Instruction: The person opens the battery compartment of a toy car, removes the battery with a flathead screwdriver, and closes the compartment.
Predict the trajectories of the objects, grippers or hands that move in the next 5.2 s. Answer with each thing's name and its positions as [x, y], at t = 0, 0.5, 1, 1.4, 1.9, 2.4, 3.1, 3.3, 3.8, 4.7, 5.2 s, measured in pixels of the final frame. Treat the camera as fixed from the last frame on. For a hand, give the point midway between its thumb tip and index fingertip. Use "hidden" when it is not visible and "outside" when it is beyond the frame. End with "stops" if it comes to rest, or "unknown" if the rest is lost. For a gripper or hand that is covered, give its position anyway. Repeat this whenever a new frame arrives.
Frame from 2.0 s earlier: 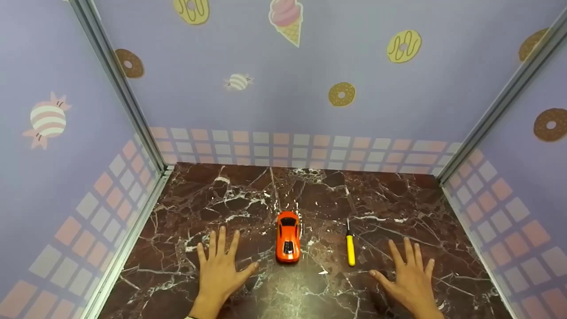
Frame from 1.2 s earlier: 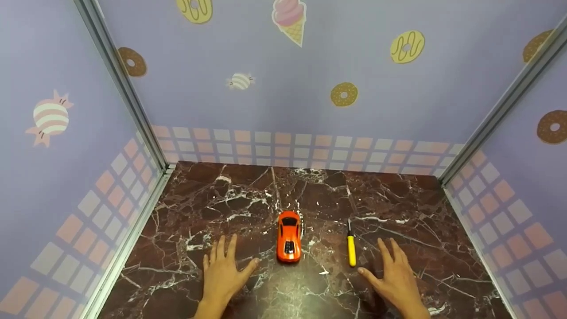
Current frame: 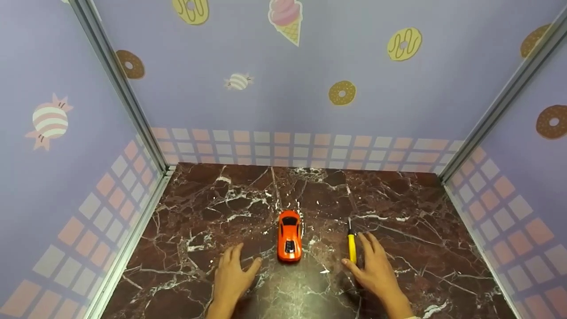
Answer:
left hand: [248, 247] [252, 247] [254, 246] [256, 245] [260, 241] [262, 240] [267, 240] [269, 239] [274, 240] stops
right hand: [348, 242] [339, 242] [329, 242] [323, 243] [318, 244] [313, 246] [308, 246] [307, 245] [305, 244] [298, 242] [296, 242]

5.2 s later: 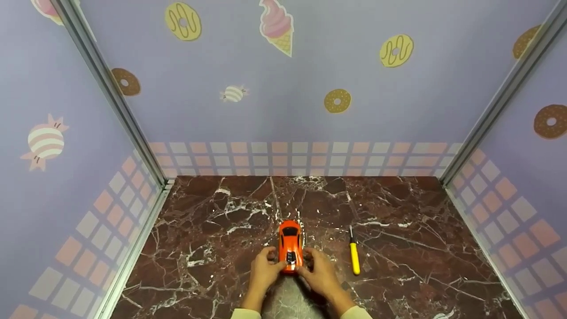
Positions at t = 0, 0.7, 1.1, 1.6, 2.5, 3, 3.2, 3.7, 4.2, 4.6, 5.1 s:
orange toy car: [291, 246] [290, 247] [290, 246] [291, 247] [294, 248] [296, 249] [297, 250] [299, 252] [299, 257] [298, 262] [301, 262]
right hand: [297, 253] [296, 253] [295, 253] [295, 253] [296, 254] [300, 255] [303, 255] [306, 256] stops

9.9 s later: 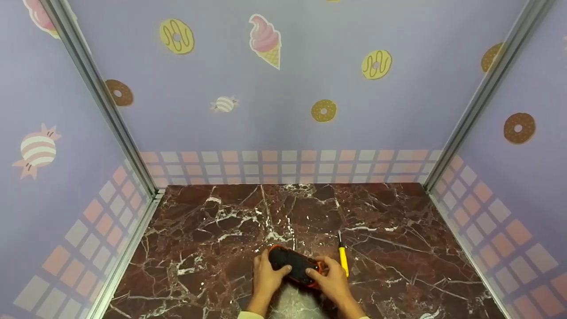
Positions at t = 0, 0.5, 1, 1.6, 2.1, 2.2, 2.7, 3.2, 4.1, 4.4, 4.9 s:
left hand: [275, 252] [279, 255] [280, 254] [280, 253] [281, 252] [281, 254] [285, 257] [288, 259] stops

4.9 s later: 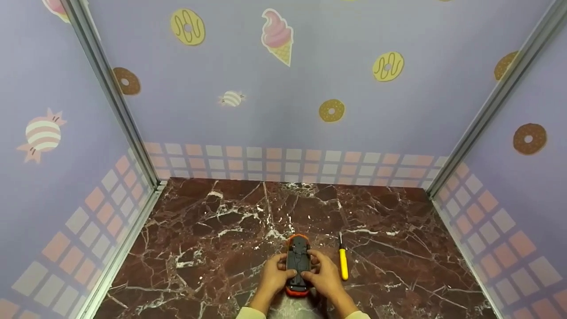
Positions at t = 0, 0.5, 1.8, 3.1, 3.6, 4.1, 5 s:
black battery cover: [299, 262] [299, 263] [298, 262] [298, 261] [306, 254] [320, 252] [319, 261]
right hand: [302, 259] [301, 257] [301, 257] [303, 250] [312, 244] [326, 241] [325, 250]

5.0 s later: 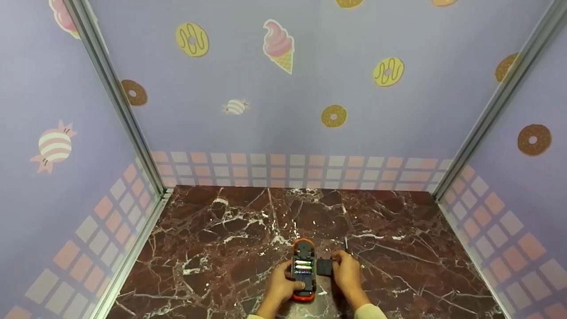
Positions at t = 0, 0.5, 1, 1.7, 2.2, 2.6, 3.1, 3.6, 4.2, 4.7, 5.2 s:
yellow-handled screwdriver: [347, 247] [347, 247] [347, 247] [347, 247] [347, 247] [352, 270] [350, 268] [346, 268] [350, 264] [345, 265] [332, 267]
right hand: [331, 255] [332, 254] [333, 253] [343, 249] [347, 258] [345, 261] [346, 264] [347, 262] [350, 255] [343, 255] [338, 260]

